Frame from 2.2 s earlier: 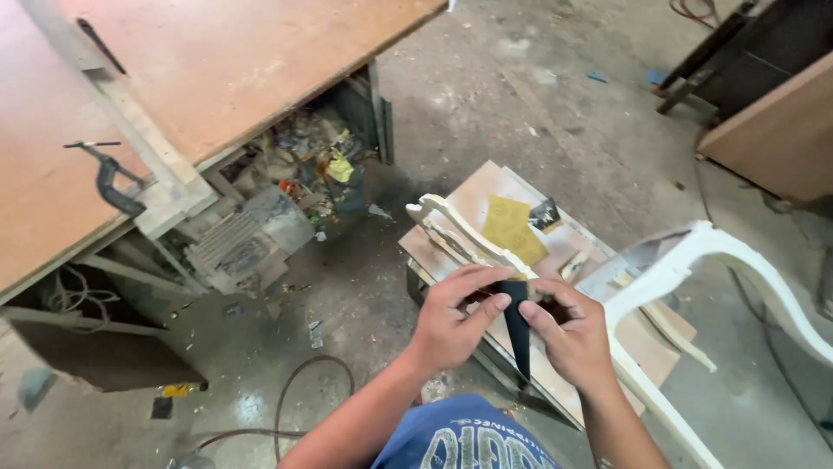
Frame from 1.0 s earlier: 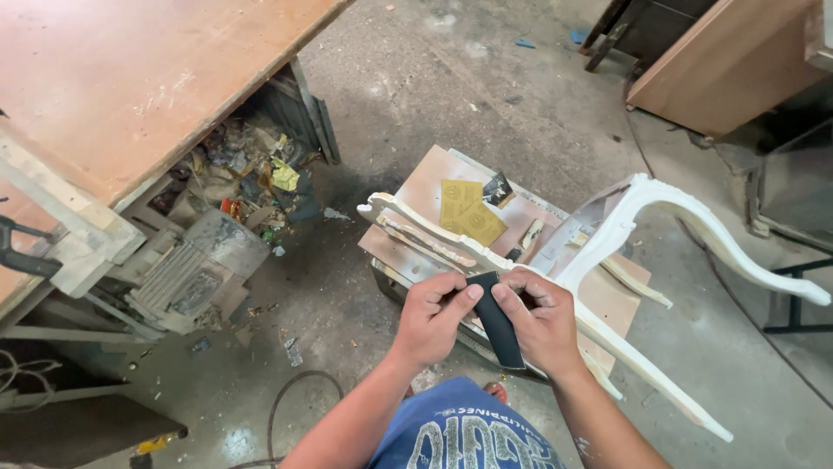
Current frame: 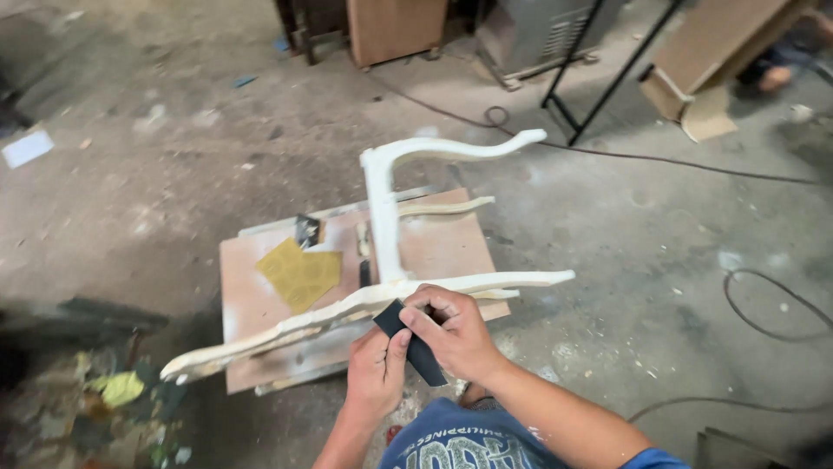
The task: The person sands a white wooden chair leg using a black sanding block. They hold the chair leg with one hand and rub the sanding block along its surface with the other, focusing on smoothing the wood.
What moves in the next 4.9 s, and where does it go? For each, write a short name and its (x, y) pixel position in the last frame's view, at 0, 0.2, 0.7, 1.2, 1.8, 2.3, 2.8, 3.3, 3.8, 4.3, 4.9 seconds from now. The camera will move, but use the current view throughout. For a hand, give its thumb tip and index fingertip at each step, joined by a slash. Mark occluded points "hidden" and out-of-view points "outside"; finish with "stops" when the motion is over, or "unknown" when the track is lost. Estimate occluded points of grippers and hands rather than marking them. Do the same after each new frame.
black folded sandpaper: (411, 343) (479, 299) (704, 259) outside outside outside outside (740, 295) (640, 314) (532, 334) (419, 338)
left hand: (403, 336)/(397, 355) (473, 307)/(460, 329) (691, 277)/(658, 293) outside/(795, 322) outside outside outside (755, 308)/(704, 298) unknown
right hand: (402, 310)/(402, 321) (486, 268)/(486, 280) (743, 229)/(727, 238) outside outside outside outside (749, 298)/(746, 293) unknown

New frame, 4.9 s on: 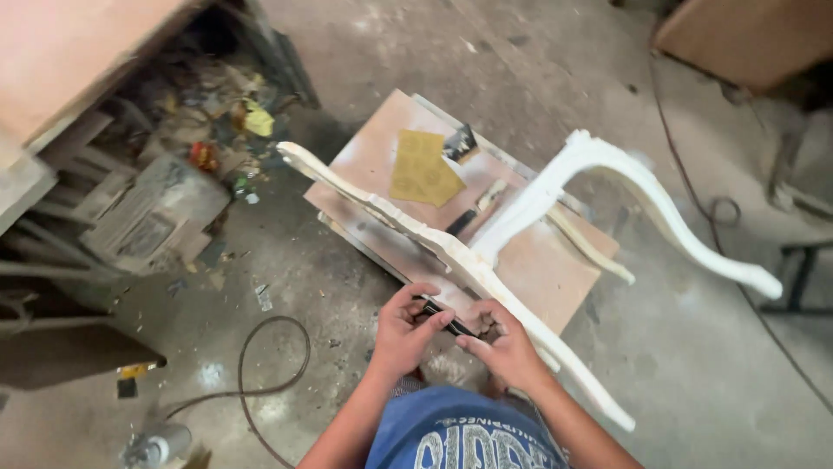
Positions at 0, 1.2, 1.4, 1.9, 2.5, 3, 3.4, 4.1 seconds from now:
black folded sandpaper: (446, 320) (547, 337) (524, 339) (404, 322) (398, 233) (353, 179) (296, 102) (330, 155)
left hand: (450, 313)/(440, 297) (547, 334)/(541, 317) (517, 321)/(518, 319) (399, 319)/(392, 320) (323, 220)/(334, 186) (350, 183)/(357, 156) (300, 115)/(295, 103) (319, 154)/(347, 159)
right hand: (458, 339)/(468, 317) (544, 348)/(540, 340) (521, 357)/(535, 344) (399, 336)/(414, 336) (395, 250)/(396, 222) (346, 185)/(351, 190) (375, 156)/(375, 155) (459, 203)/(461, 213)

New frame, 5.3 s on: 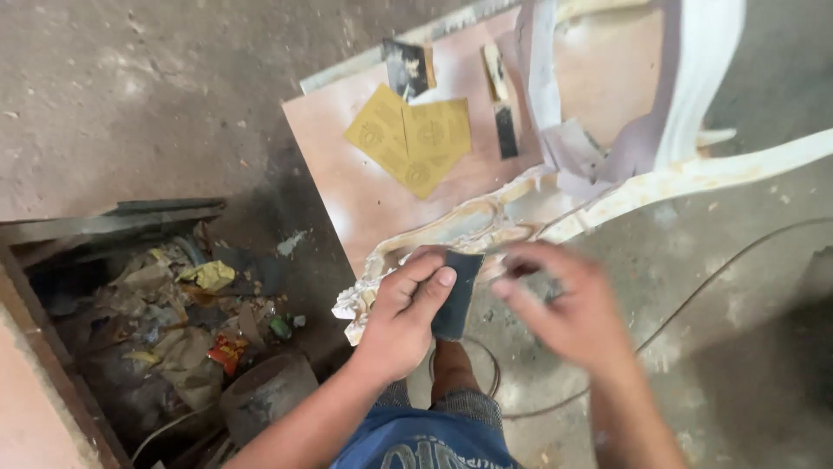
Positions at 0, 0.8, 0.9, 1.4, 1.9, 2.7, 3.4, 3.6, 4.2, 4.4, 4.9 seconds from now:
black folded sandpaper: (454, 294) (376, 269) (330, 257) (262, 213) (361, 230) (470, 279) (481, 278) (479, 283) (476, 281) (478, 281) (470, 276)
narrow black sandpaper strip: hidden hidden (432, 267) (400, 183) (392, 160) stops
left hand: (445, 267)/(460, 282) (367, 286)/(372, 224) (339, 261)/(341, 205) (290, 208)/(278, 208) (354, 255)/(348, 236) (476, 289)/(477, 266) (492, 279)/(494, 264) (495, 279)/(496, 269) (489, 279)/(491, 270) (495, 279)/(495, 272) (477, 273)/(473, 284)
right hand: (496, 286)/(498, 263) (399, 258)/(405, 229) (340, 240)/(343, 216) (341, 168)/(390, 130) (495, 245)/(512, 231) (598, 133)/(630, 126) (595, 144)/(624, 128) (595, 144)/(624, 131) (589, 145)/(621, 134) (588, 143)/(618, 133) (594, 146)/(623, 138)

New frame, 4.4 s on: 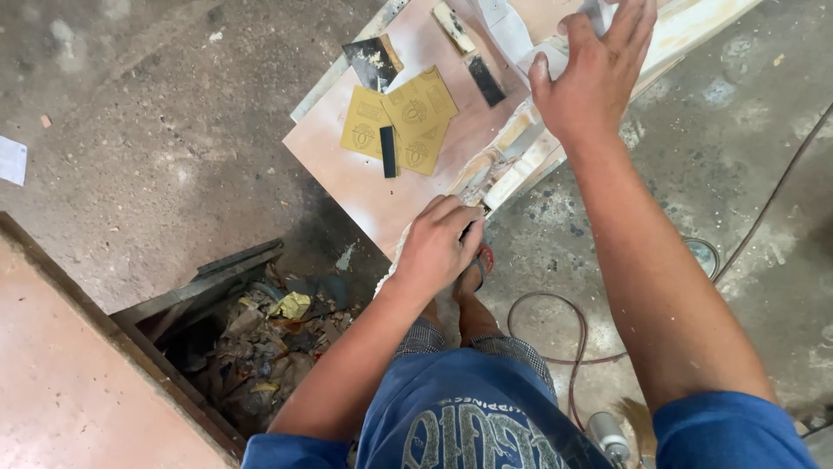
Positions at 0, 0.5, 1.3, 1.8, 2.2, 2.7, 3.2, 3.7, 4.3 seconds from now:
left hand: (483, 219)/(482, 214) (470, 221)/(471, 232) (479, 221)/(481, 218) (476, 229)/(476, 220) (479, 220)/(478, 216) (480, 221)/(482, 219) (479, 219)/(481, 216) (476, 218)/(476, 220) (478, 219)/(476, 226)

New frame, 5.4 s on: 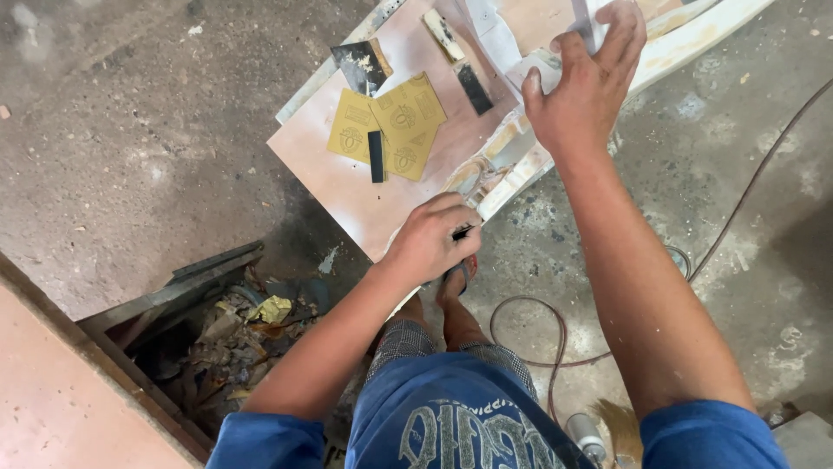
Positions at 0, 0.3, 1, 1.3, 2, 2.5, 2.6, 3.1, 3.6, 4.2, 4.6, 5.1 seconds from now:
black folded sandpaper: (462, 232) (441, 231) (452, 239) (451, 240) (457, 231) (449, 247) (457, 239) (437, 261) (440, 260) (447, 255) (453, 251) (459, 246)
left hand: (475, 229)/(477, 224) (457, 233)/(453, 202) (466, 237)/(462, 230) (466, 233)/(464, 238) (470, 224)/(473, 229) (452, 243)/(450, 253) (464, 233)/(464, 241) (448, 261)/(443, 258) (450, 253)/(444, 264) (462, 244)/(454, 256) (459, 246)/(452, 256) (469, 235)/(462, 245)

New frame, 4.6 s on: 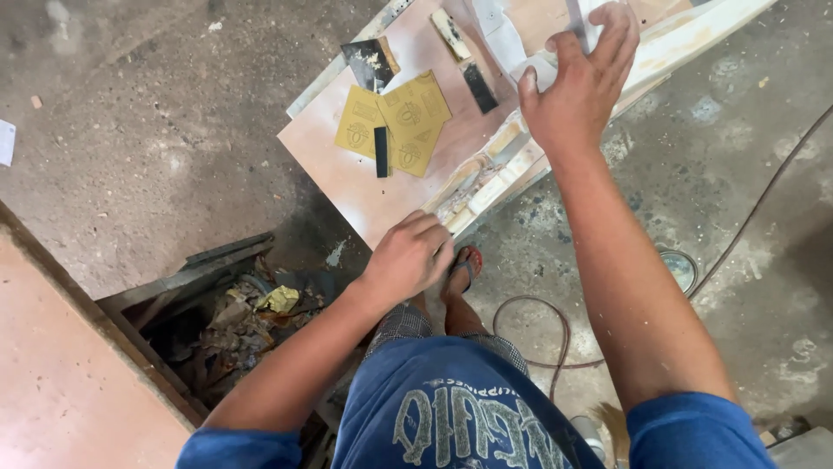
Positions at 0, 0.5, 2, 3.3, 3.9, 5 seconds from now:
black folded sandpaper: (444, 244) (450, 239) (524, 263) (451, 187) (451, 278) (419, 262)
left hand: (450, 240)/(443, 249) (460, 229)/(454, 239) (524, 290)/(488, 266) (433, 304)/(416, 272) (429, 273)/(425, 278) (413, 270)/(412, 273)
right hand: (534, 71)/(553, 54) (532, 72)/(553, 59) (525, 266)/(530, 256) (456, 203)/(435, 191) (446, 253)/(454, 243) (473, 135)/(492, 115)

